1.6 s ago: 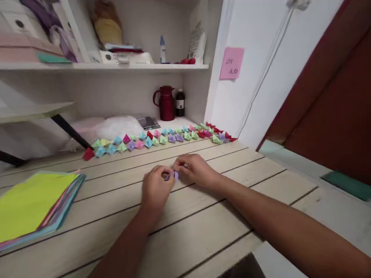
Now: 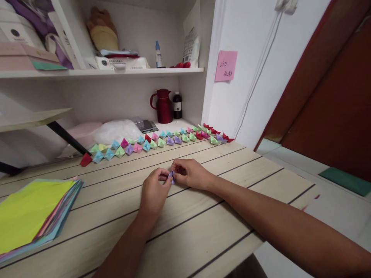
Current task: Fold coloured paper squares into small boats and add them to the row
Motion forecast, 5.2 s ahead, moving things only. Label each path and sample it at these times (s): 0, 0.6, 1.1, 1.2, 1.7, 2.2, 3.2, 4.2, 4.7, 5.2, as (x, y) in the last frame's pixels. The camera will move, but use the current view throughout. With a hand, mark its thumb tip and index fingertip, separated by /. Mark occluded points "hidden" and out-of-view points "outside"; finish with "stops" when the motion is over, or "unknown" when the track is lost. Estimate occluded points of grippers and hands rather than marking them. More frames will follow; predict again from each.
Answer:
left hand: (170, 177)/(170, 176) (170, 180)/(171, 178) (170, 177)/(170, 177) (168, 177)/(169, 178) (166, 179)/(170, 180) (166, 179)/(169, 180) (170, 182)/(174, 177) (172, 181)/(172, 179) (175, 183)/(177, 180) (175, 182)/(177, 181)
right hand: (176, 177)/(173, 174) (176, 180)/(167, 172) (177, 178)/(166, 165) (177, 177)/(167, 167) (180, 177)/(175, 170) (181, 176)/(176, 172) (177, 178)/(175, 175) (179, 181)/(174, 177) (181, 181)/(175, 178) (183, 180)/(175, 178)

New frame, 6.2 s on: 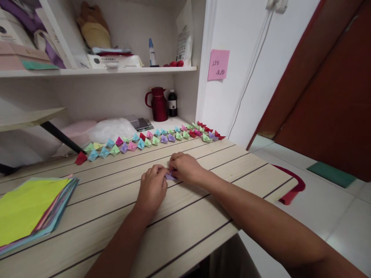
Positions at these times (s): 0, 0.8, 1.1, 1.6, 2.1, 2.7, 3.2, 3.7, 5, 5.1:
purple paper boat: (170, 176) (169, 176) (169, 178) (171, 177) (165, 170) (163, 169) (162, 168) (160, 169) (165, 165) (164, 167)
left hand: (162, 180)/(170, 175) (169, 181)/(170, 179) (168, 183)/(168, 182) (166, 182)/(168, 182) (161, 174)/(161, 178) (158, 171)/(157, 176) (158, 169)/(148, 157) (162, 171)/(161, 173) stops
right hand: (173, 174)/(171, 174) (172, 177)/(172, 175) (171, 179)/(171, 179) (178, 183)/(172, 177) (170, 173)/(172, 169) (166, 169)/(171, 164) (167, 166)/(165, 156) (167, 167)/(163, 166) (160, 167)/(164, 169) (161, 166)/(164, 169)

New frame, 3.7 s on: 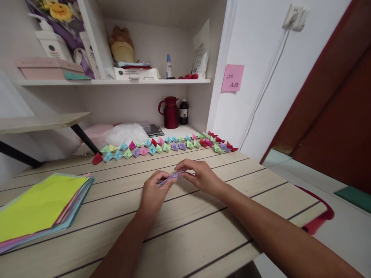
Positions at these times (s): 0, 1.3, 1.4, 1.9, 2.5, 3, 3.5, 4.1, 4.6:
purple paper boat: (173, 176) (178, 173) (177, 175) (173, 177) (175, 175) (176, 170) (175, 169) (177, 168) (178, 170)
right hand: (181, 175)/(176, 173) (174, 175)/(177, 177) (174, 173)/(177, 177) (175, 172)/(177, 178) (176, 172)/(179, 176) (171, 176)/(177, 178) (174, 169)/(178, 173) (175, 169)/(178, 173) (180, 176)/(180, 167)

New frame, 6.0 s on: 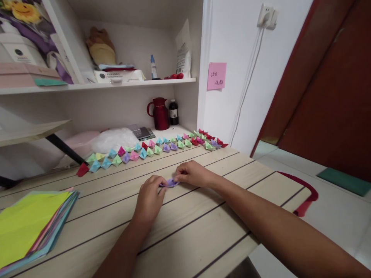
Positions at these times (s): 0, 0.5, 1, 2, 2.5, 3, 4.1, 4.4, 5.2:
left hand: (164, 188)/(168, 188) (164, 189)/(168, 190) (166, 190)/(169, 190) (167, 190)/(172, 187) (168, 189)/(171, 189) (167, 189)/(170, 188) (167, 188)/(167, 175) (166, 187)/(169, 175) (167, 190)/(170, 182)
right hand: (175, 179)/(179, 182) (177, 185)/(174, 183) (178, 185)/(174, 184) (175, 184)/(172, 184) (171, 184)/(173, 185) (174, 184)/(173, 184) (187, 180)/(178, 170) (186, 181)/(178, 173) (182, 190)/(175, 182)

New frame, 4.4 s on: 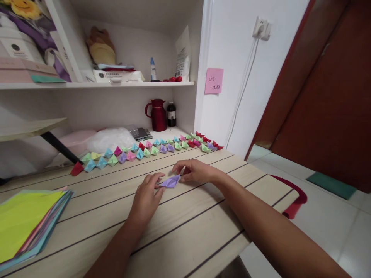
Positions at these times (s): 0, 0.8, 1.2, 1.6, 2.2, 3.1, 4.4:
left hand: (162, 188)/(165, 176) (163, 191)/(166, 183) (163, 191)/(166, 183) (162, 188)/(165, 184) (160, 184)/(160, 173) (158, 183)/(160, 175) (168, 191)/(170, 189)
right hand: (182, 182)/(174, 174) (178, 191)/(171, 183) (174, 191)/(170, 183) (178, 189)/(169, 176) (181, 187)/(174, 175) (177, 193)/(173, 179) (168, 179)/(168, 178)

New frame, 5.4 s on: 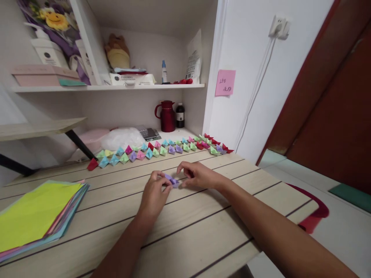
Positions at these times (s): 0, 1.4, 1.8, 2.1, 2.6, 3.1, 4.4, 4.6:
purple paper boat: (172, 181) (172, 183) (179, 163) (197, 145) (204, 150) (207, 151) stops
left hand: (169, 185)/(172, 188) (162, 178)/(162, 168) (160, 176)/(161, 172) (164, 177)/(165, 178) (165, 179)/(168, 180) stops
right hand: (182, 189)/(179, 176) (178, 188)/(179, 185) (185, 165)/(185, 166) (201, 147)/(202, 149) (209, 153)/(208, 154) (212, 153)/(211, 153) stops

